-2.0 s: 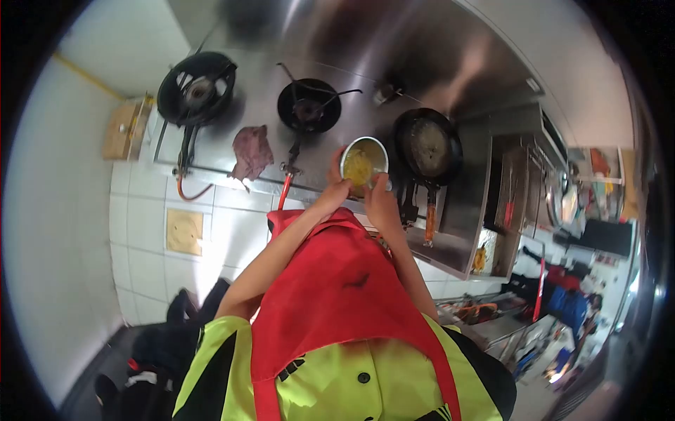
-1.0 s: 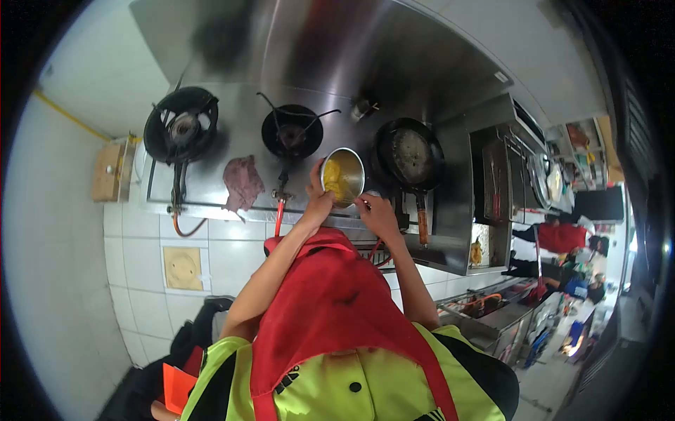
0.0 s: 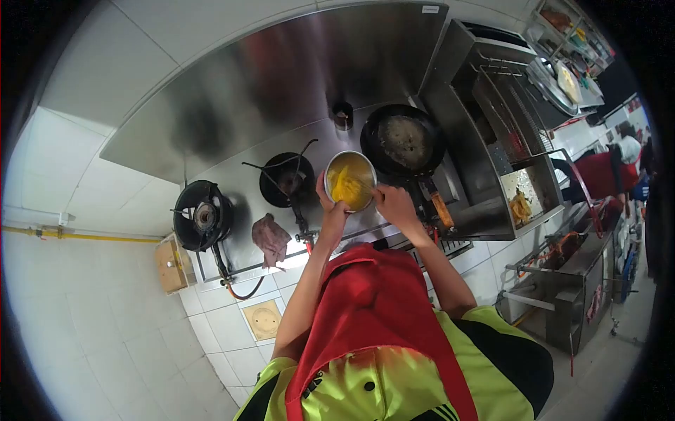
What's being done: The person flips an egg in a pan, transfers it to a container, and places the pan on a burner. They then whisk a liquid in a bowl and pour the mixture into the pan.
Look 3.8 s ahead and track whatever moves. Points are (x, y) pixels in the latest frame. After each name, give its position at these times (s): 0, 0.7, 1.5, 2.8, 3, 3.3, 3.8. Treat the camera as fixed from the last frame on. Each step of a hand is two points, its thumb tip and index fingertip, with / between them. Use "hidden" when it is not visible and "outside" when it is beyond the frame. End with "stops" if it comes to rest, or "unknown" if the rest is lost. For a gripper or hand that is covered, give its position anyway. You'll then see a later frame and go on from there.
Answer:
left hand: (345, 206)/(322, 176) (347, 205)/(325, 175) (339, 204)/(317, 174) (355, 194)/(334, 165) (354, 196)/(334, 166) (351, 201)/(331, 172) (353, 209)/(332, 179)
right hand: (371, 194)/(373, 196) (369, 191)/(369, 191) (365, 187)/(366, 188) (380, 183)/(383, 184) (381, 184)/(380, 184) (378, 186)/(379, 188) (377, 193)/(380, 196)

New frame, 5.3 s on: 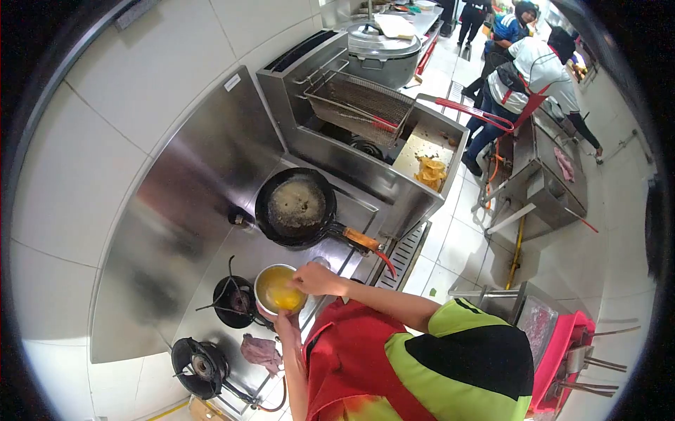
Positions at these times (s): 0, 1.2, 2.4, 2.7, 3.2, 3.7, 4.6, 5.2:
small wire whisk: (287, 285) (302, 282) (289, 294) (289, 287) (293, 293) (287, 297) (289, 287) (289, 286)
right hand: (293, 283)/(299, 282) (304, 286)/(312, 281) (293, 294)/(299, 291) (296, 291)/(303, 287) (292, 294)/(302, 290) (290, 297)/(298, 293) (289, 287)/(296, 283) (289, 288)/(300, 282)

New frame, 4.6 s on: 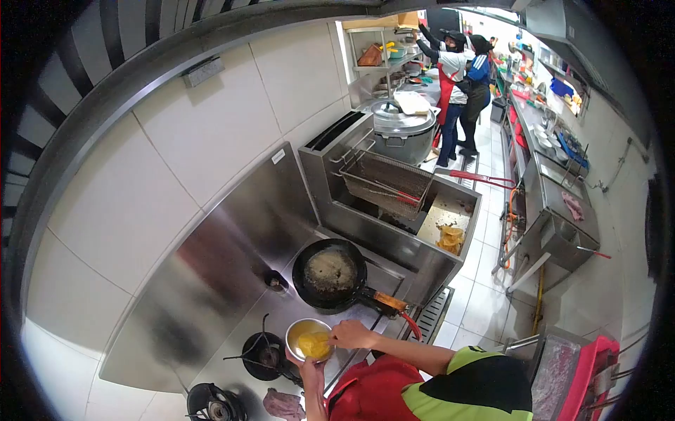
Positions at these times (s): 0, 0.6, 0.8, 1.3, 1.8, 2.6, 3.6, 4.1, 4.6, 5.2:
steel mixing bowl: (310, 341) (310, 342) (314, 339) (313, 338) (311, 338) (319, 334) (328, 322) (324, 324) (319, 326) (312, 314)
small wire whisk: (325, 339) (325, 338) (322, 335) (328, 337) (327, 338) (336, 334) (342, 325) (338, 319) (337, 327) (326, 308)
left hand: (316, 358)/(288, 347) (318, 359)/(290, 346) (320, 358)/(292, 345) (322, 356)/(292, 343) (318, 355)/(290, 344) (328, 348)/(321, 338) (332, 340)/(307, 327) (330, 343)/(302, 329) (327, 345)/(299, 331) (316, 332)/(293, 322)
right hand: (326, 339)/(331, 336) (325, 339)/(334, 336) (325, 338)/(333, 336) (332, 338)/(337, 336) (328, 336)/(333, 334) (340, 336)/(343, 335) (345, 326)/(350, 327) (342, 324)/(348, 324) (340, 327)/(342, 326) (333, 307)/(339, 303)

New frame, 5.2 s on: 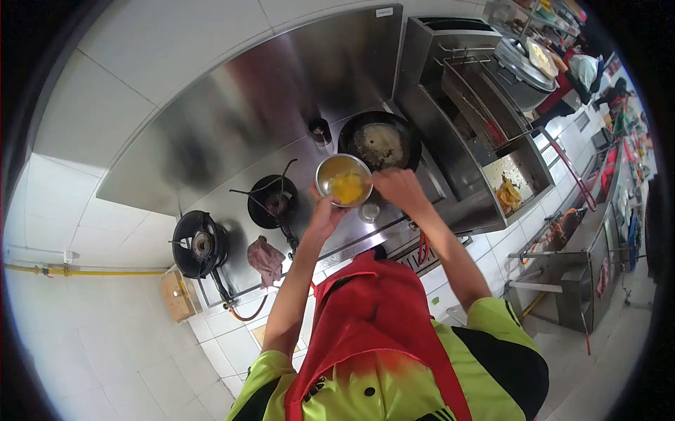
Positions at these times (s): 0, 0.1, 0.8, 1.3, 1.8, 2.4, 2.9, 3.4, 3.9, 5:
steel mixing bowl: (344, 180) (343, 174) (345, 155) (342, 163) (345, 178) (332, 192) (332, 200) (329, 201) (329, 200) (377, 120)
small wire whisk: (364, 181) (367, 164) (398, 154) (395, 151) (361, 183) (351, 198) (349, 209) (342, 214) (343, 204) (397, 126)
left hand: (338, 200)/(320, 178) (338, 192)/(320, 173) (343, 172)/(326, 159) (338, 181)/(317, 165) (344, 198)/(323, 175) (329, 216)/(306, 190) (327, 222)/(306, 195) (324, 222)/(304, 195) (324, 221)/(305, 194) (362, 136)/(373, 108)
right hand: (371, 184)/(379, 182) (380, 171)/(383, 166) (410, 159)/(408, 156) (402, 159)/(405, 155) (373, 189)/(373, 187) (355, 205)/(357, 204) (354, 215)/(360, 215) (349, 211)/(352, 212) (349, 206)/(355, 206) (404, 130)/(410, 130)

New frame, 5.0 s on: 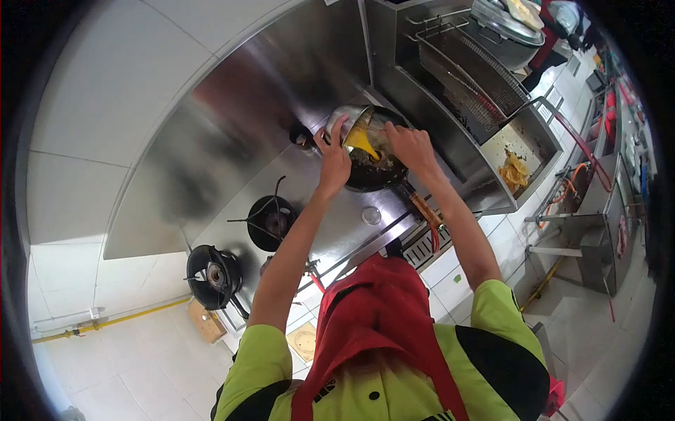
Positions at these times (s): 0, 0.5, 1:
steel mixing bowl: (352, 129) (345, 56) (361, 100)
small wire whisk: (378, 129) (399, 55) (380, 109)
left hand: (340, 150)/(344, 117) (315, 101)/(340, 52) (338, 135)/(357, 95)
right hand: (386, 132)/(393, 130) (410, 67)/(413, 60) (390, 127)/(392, 118)

